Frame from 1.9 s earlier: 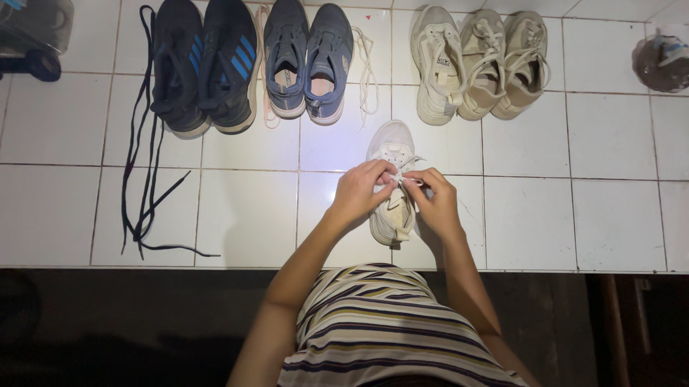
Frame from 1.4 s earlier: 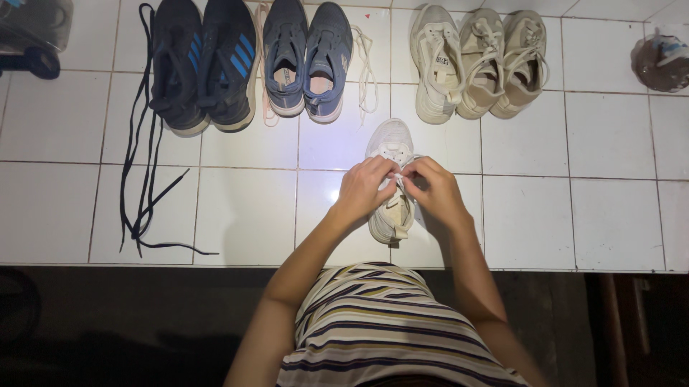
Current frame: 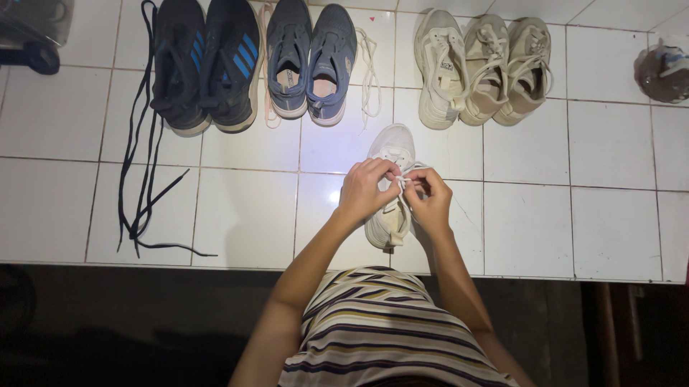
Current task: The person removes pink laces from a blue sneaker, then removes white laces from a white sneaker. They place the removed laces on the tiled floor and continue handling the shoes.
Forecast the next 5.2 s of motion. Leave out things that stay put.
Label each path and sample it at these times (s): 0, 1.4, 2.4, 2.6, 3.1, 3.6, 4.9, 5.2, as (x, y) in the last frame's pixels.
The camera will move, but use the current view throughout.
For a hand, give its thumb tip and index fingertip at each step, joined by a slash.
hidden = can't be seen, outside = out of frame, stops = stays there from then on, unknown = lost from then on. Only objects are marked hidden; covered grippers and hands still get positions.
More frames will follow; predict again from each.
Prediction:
white shoelace: (401, 176) (401, 176) (401, 171) (398, 172) (407, 175) (415, 172) (397, 167) (397, 170)
left hand: (397, 182)/(394, 176) (393, 179)/(387, 173) (390, 165)/(395, 145) (387, 160)/(392, 137) (401, 193)/(402, 172) (399, 186)/(397, 173) (395, 176)/(392, 164) (396, 177)/(392, 167)
right hand: (406, 178)/(408, 174) (413, 185)/(415, 176) (424, 177)/(432, 172) (388, 201)/(402, 194) (422, 177)/(424, 175) (519, 168)/(521, 167) (402, 178)/(403, 171) (403, 175)/(407, 169)

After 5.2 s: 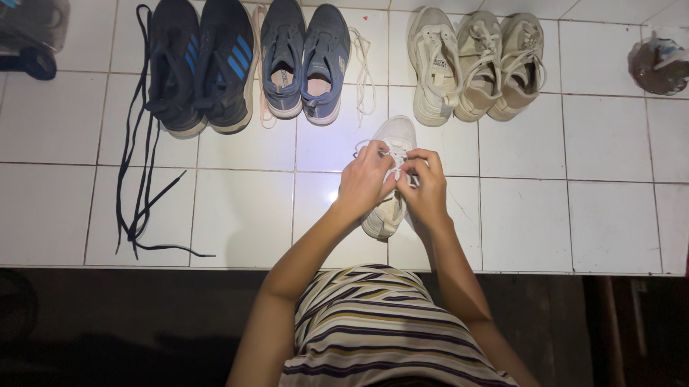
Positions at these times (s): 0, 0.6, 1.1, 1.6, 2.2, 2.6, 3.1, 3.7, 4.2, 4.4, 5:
white shoelace: (395, 169) (396, 162) (391, 160) (390, 166) (394, 159) (396, 157) (385, 154) (386, 162) (404, 159) stops
left hand: (394, 177)/(390, 167) (395, 168)/(393, 160) (341, 127)/(351, 134) (319, 153)/(321, 139) (389, 173)/(380, 169) (379, 168)/(383, 158) (365, 129)/(373, 133) (350, 159)/(335, 132) (387, 166)/(385, 155) (380, 166)/(383, 155) (391, 168)/(393, 156)
right hand: (402, 174)/(405, 168) (403, 170)/(405, 165) (480, 160)/(474, 150) (430, 180)/(438, 182) (401, 171)/(409, 174) (412, 171)/(416, 175) (410, 172)/(414, 175) (400, 169)/(400, 160) (442, 149)/(441, 146) (486, 143)/(476, 137) (431, 171)/(443, 165)

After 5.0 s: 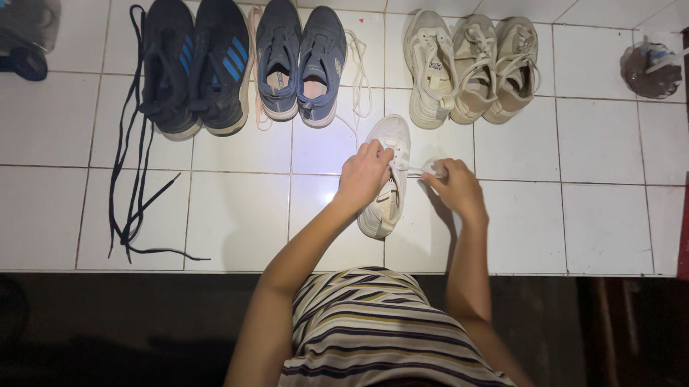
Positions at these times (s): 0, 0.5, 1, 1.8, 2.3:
white shoelace: (401, 162) (393, 158) (370, 157) (385, 157) (405, 157)
left hand: (388, 169)/(390, 157) (386, 158)/(386, 157) (324, 125)/(340, 127) (382, 178)/(363, 157) (374, 169)/(370, 156)
right hand: (428, 172)/(440, 166) (398, 171)/(406, 155) (400, 171)/(395, 155) (395, 153)/(398, 151) (494, 137)/(464, 139)

